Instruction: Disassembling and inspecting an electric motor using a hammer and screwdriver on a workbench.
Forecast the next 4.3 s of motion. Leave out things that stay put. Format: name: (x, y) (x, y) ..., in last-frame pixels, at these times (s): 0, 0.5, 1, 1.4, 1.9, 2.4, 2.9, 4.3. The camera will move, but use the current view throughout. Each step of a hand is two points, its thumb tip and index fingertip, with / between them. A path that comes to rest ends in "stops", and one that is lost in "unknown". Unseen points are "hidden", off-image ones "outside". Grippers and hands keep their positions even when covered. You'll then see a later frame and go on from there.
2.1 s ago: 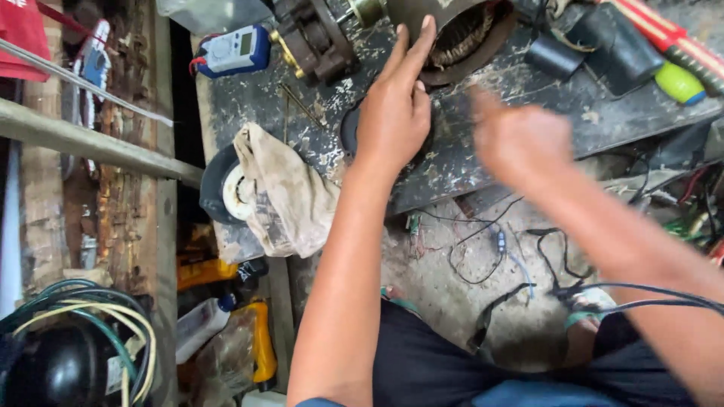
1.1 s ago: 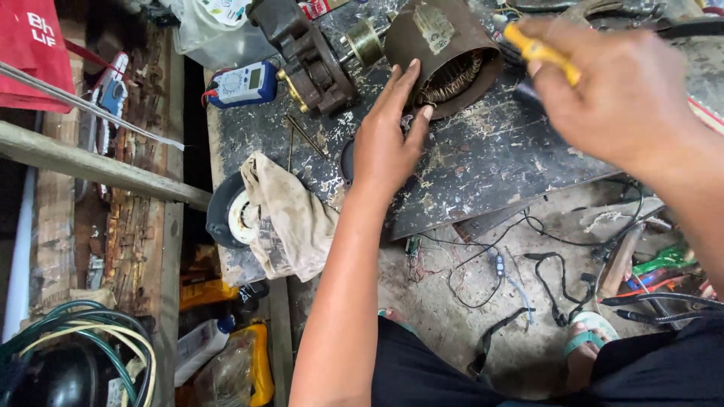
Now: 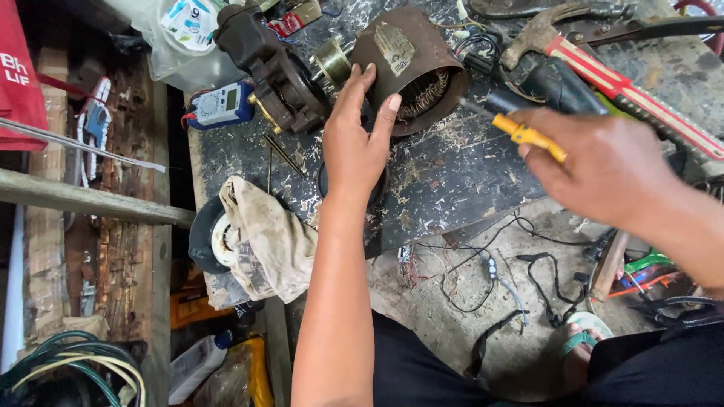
rusty cylindrical motor stator housing: (407, 70) (406, 74) (407, 76) (412, 80) stops
yellow-handled screwdriver: (518, 132) (412, 147) (458, 136) (449, 157) (482, 132) (460, 154) (451, 149) (443, 151)
right hand: (530, 141)/(512, 118) (445, 185)/(430, 150) (469, 172)/(460, 137) (465, 172)/(456, 139) (486, 162)/(478, 131) (462, 169)/(455, 147) (456, 158)/(449, 141) (451, 183)/(442, 162)

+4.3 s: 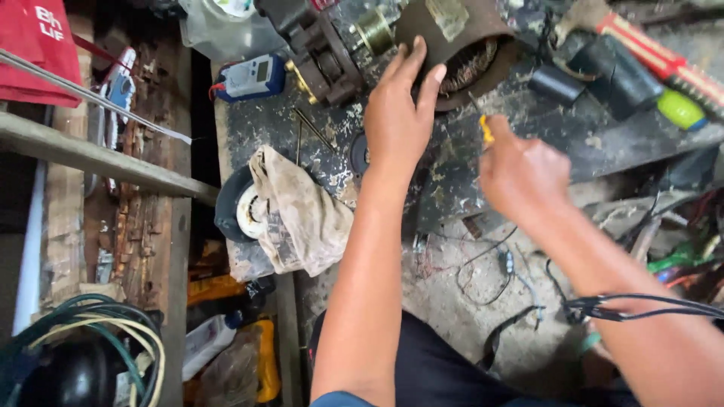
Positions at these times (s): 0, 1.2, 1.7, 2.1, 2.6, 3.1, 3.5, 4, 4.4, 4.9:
rusty cylindrical motor stator housing: (459, 50) (458, 55) (453, 53) (455, 52) (462, 54) (458, 50) (457, 42) (476, 39) (500, 93) (514, 117)
yellow-handled screwdriver: (484, 125) (471, 127) (506, 103) (497, 117) (469, 138) (510, 118) (583, 126) (631, 164) (640, 173) (682, 168)
left hand: (439, 68)/(422, 38) (436, 71)/(420, 43) (433, 73)/(417, 43) (433, 73)/(419, 46) (431, 76)/(420, 46) (428, 84)/(416, 51) (463, 73)/(417, 15) (495, 76)/outside (518, 165)/(509, 60) (513, 164)/(487, 98)
right hand: (492, 158)/(482, 138) (479, 143)/(469, 120) (514, 121)/(507, 100) (507, 132)/(499, 112) (484, 151)/(480, 127) (523, 144)/(516, 116) (597, 143)/(585, 111) (651, 187)/(633, 141) (658, 197)/(643, 151) (693, 184)/(692, 140)

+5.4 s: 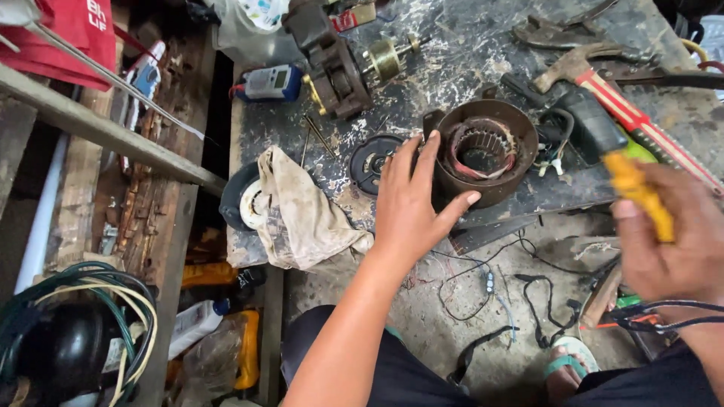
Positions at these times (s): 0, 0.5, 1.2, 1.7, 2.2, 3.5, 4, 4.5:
rusty cylindrical motor stator housing: (484, 149) (483, 153) (484, 149) (486, 148) (484, 150) (486, 153) (488, 163) (472, 130)
yellow-handled screwdriver: (629, 181) (590, 184) (578, 197) (579, 197) (583, 193) (548, 148) (548, 163) (532, 143)
left hand: (475, 194)/(436, 136) (475, 190)/(437, 139) (478, 186)/(433, 135) (477, 174)/(432, 133) (465, 161)/(432, 130) (445, 119)/(421, 119) (446, 129)/(438, 121) (445, 127)/(433, 101)
right hand: (621, 208)/(633, 172) (596, 199)/(599, 172) (588, 210)/(590, 185) (585, 213)/(588, 187) (588, 207)/(590, 182) (524, 166)/(543, 142) (528, 189)/(532, 147) (517, 168)/(524, 120)

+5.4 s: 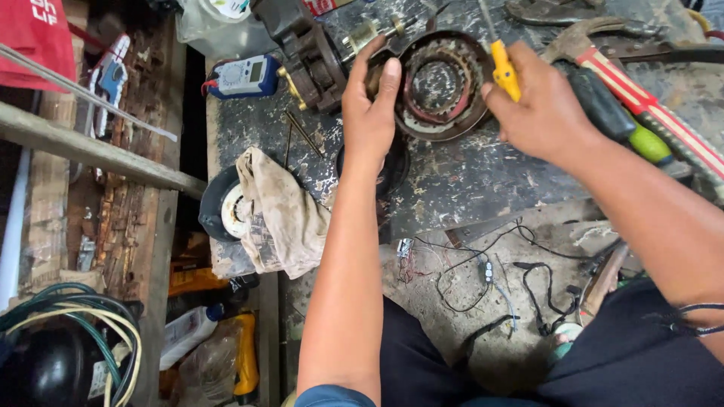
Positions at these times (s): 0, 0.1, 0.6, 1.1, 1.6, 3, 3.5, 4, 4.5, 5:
rusty cylindrical motor stator housing: (442, 86) (441, 81) (443, 75) (448, 85) (453, 72) (473, 99) (466, 89) (465, 90) (471, 84) (469, 100)
yellow-handled screwdriver: (502, 67) (503, 65) (506, 67) (513, 73) (513, 60) (541, 58) (527, 52) (527, 50) (531, 67) (534, 94)
black round motor end cover: (390, 167) (390, 167) (390, 167) (390, 167) (385, 154) (402, 113) (409, 97) (413, 76) stops
left hand: (395, 67)/(385, 38) (394, 66)/(383, 36) (398, 62)/(384, 30) (392, 89)/(366, 61) (399, 189)/(357, 131) (409, 151)/(387, 76) (416, 145)/(387, 83) (389, 103)/(385, 64) (448, 106)/(436, 70) (448, 129)/(435, 88)
right hand: (487, 89)/(502, 80) (485, 83)/(503, 77) (486, 83)/(502, 75) (497, 98)/(513, 84) (499, 85)/(507, 68) (527, 95)/(521, 74) (517, 83)/(522, 81) (514, 74)/(521, 80) (516, 88)/(519, 60) (519, 107)/(512, 71)

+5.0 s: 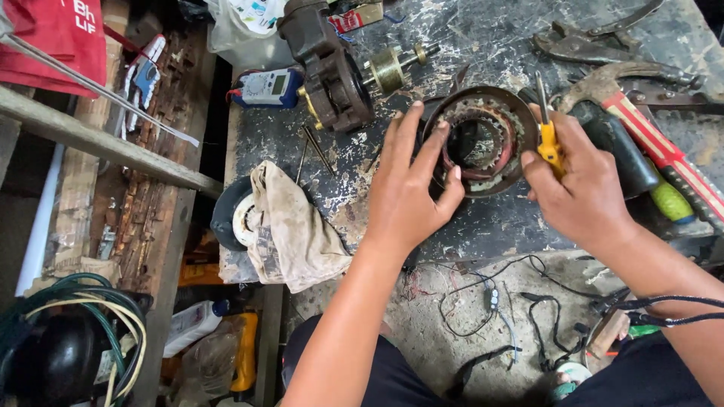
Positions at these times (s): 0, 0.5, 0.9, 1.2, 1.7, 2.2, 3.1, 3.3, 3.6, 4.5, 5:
rusty cylindrical motor stator housing: (480, 141) (478, 155) (470, 161) (468, 162) (469, 163) (473, 161) (472, 159) (471, 158) (468, 156) stops
yellow-handled screwdriver: (547, 141) (545, 163) (535, 179) (531, 180) (533, 181) (540, 164) (541, 157) (540, 153) (540, 151) (536, 146) (531, 159)
left hand: (455, 169)/(445, 128) (443, 155)/(435, 136) (436, 145)/(433, 140) (430, 146)/(428, 141) (447, 140)/(445, 134) (447, 136)/(443, 129) (434, 151)/(435, 129) (435, 159)/(432, 129) (435, 164)/(429, 144) (430, 160)/(427, 138) (419, 152)/(427, 140)
right hand: (531, 153)/(527, 116) (527, 176)/(537, 137) (515, 188)/(532, 146) (510, 190)/(526, 143) (511, 191)/(525, 150) (519, 178)/(528, 140) (518, 170)/(522, 129) (519, 167)/(521, 121) (519, 165)/(521, 121) (515, 160)/(516, 119) (509, 170)/(512, 129)

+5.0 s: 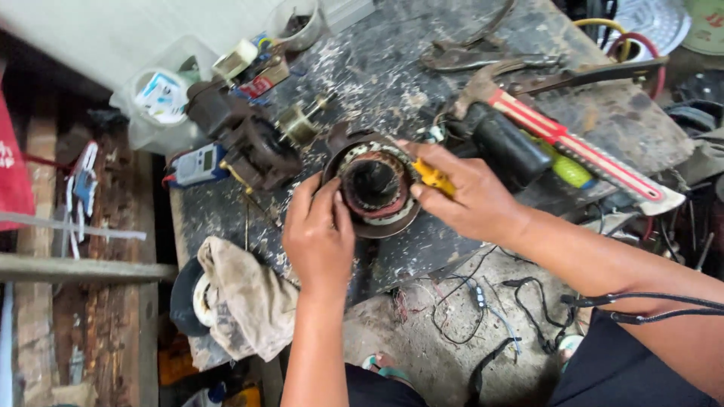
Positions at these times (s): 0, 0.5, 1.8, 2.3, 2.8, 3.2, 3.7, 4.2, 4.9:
rusty cylindrical motor stator housing: (372, 184) (374, 186) (372, 181) (374, 168) (375, 160) (369, 170) (373, 190) (376, 197) (372, 200)
yellow-handled screwdriver: (430, 174) (432, 175) (426, 161) (425, 144) (424, 133) (421, 143) (429, 170) (438, 189) (435, 193)
left hand: (335, 195)/(338, 182) (336, 191)/(338, 185) (336, 186)/(334, 187) (337, 174)/(335, 174) (336, 166)/(337, 163) (328, 185)/(332, 174) (334, 211)/(335, 191) (345, 219)/(340, 195) (351, 215)/(338, 190)
right hand: (416, 189)/(403, 153) (418, 191)/(408, 157) (417, 177)/(409, 147) (418, 161)/(418, 126) (417, 149)/(402, 116) (416, 161)/(399, 128) (418, 186)/(402, 146) (425, 205)/(414, 174) (422, 211)/(415, 178)

